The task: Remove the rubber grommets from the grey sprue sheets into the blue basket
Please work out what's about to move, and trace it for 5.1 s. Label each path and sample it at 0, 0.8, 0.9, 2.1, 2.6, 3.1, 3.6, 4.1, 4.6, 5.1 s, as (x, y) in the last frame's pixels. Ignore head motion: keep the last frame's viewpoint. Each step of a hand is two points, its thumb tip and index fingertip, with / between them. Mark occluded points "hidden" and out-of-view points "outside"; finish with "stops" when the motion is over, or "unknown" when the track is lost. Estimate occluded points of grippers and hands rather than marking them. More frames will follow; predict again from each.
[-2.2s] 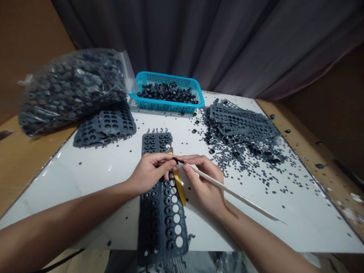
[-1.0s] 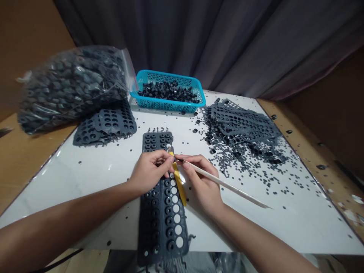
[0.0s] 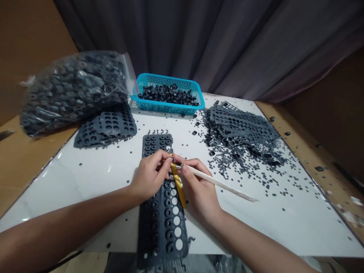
long white pointed stick tool: (215, 181) (215, 182) (215, 182) (218, 174) (215, 173) (217, 180) (218, 174) (216, 174) (218, 180) (217, 192)
right hand: (185, 165)/(184, 166) (183, 164)/(182, 163) (183, 164)/(181, 163) (186, 159)/(185, 158) (184, 161)/(183, 162) (183, 162)/(182, 162) (185, 160)/(184, 161) (185, 162)/(185, 163) (184, 164)/(183, 164) (181, 166)/(178, 163)

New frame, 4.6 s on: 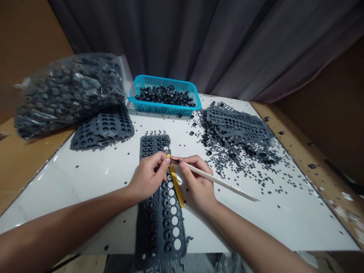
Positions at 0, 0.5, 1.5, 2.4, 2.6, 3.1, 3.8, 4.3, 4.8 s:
long white pointed stick tool: (214, 179) (213, 191) (215, 178) (211, 190) (215, 178) (215, 175) (215, 177) (215, 187) (214, 170)

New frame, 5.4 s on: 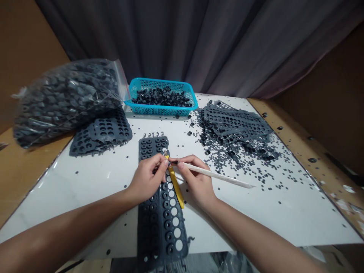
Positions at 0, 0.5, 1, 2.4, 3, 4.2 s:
long white pointed stick tool: (212, 174) (213, 174) (211, 178) (213, 180) (215, 185) (215, 168)
right hand: (178, 163)/(178, 164) (179, 163)/(179, 164) (179, 164)/(177, 164) (179, 167)/(178, 166) (180, 166)/(178, 165) (182, 162)/(181, 154)

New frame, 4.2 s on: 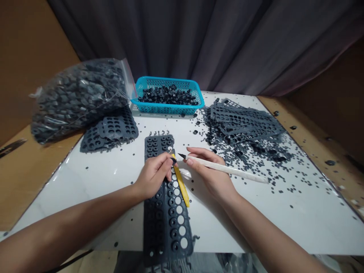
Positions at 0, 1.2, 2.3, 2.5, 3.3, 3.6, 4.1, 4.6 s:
long white pointed stick tool: (222, 168) (226, 189) (213, 198) (223, 187) (220, 192) (213, 197) (223, 186) (222, 191)
left hand: (171, 158)/(174, 168) (175, 163)/(176, 167) stops
right hand: (188, 161)/(187, 153) (184, 169)/(182, 168) (185, 167)/(181, 168) (187, 163)/(185, 164) (184, 169)/(182, 169) stops

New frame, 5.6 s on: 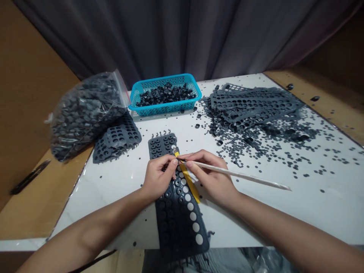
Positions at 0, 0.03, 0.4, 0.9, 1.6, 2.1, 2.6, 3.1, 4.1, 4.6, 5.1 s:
long white pointed stick tool: (230, 173) (230, 174) (229, 187) (229, 172) (228, 185) (224, 190) (230, 164) (230, 170) (231, 166) (231, 173) (235, 179)

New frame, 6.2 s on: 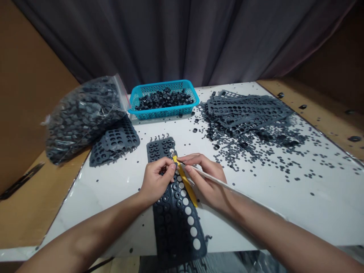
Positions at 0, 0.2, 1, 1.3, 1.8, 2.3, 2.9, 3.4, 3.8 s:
long white pointed stick tool: (228, 187) (227, 174) (224, 184) (222, 184) (222, 170) (224, 178) (219, 190) (209, 170) (208, 166)
left hand: (175, 164)/(174, 172) (174, 163)/(175, 170) (173, 162)/(174, 172) (173, 162)/(176, 170) (172, 162)/(176, 170) (172, 162)/(175, 171) (173, 162)/(175, 171) (172, 163)/(177, 165) (172, 162)/(177, 166)
right hand: (189, 168)/(185, 167) (188, 164)/(187, 166) (186, 168)/(184, 169) (186, 166)/(183, 166) (186, 164)/(185, 166) (187, 167)/(184, 167) (186, 169)/(181, 170) (200, 149)/(195, 154) (203, 146)/(196, 147)

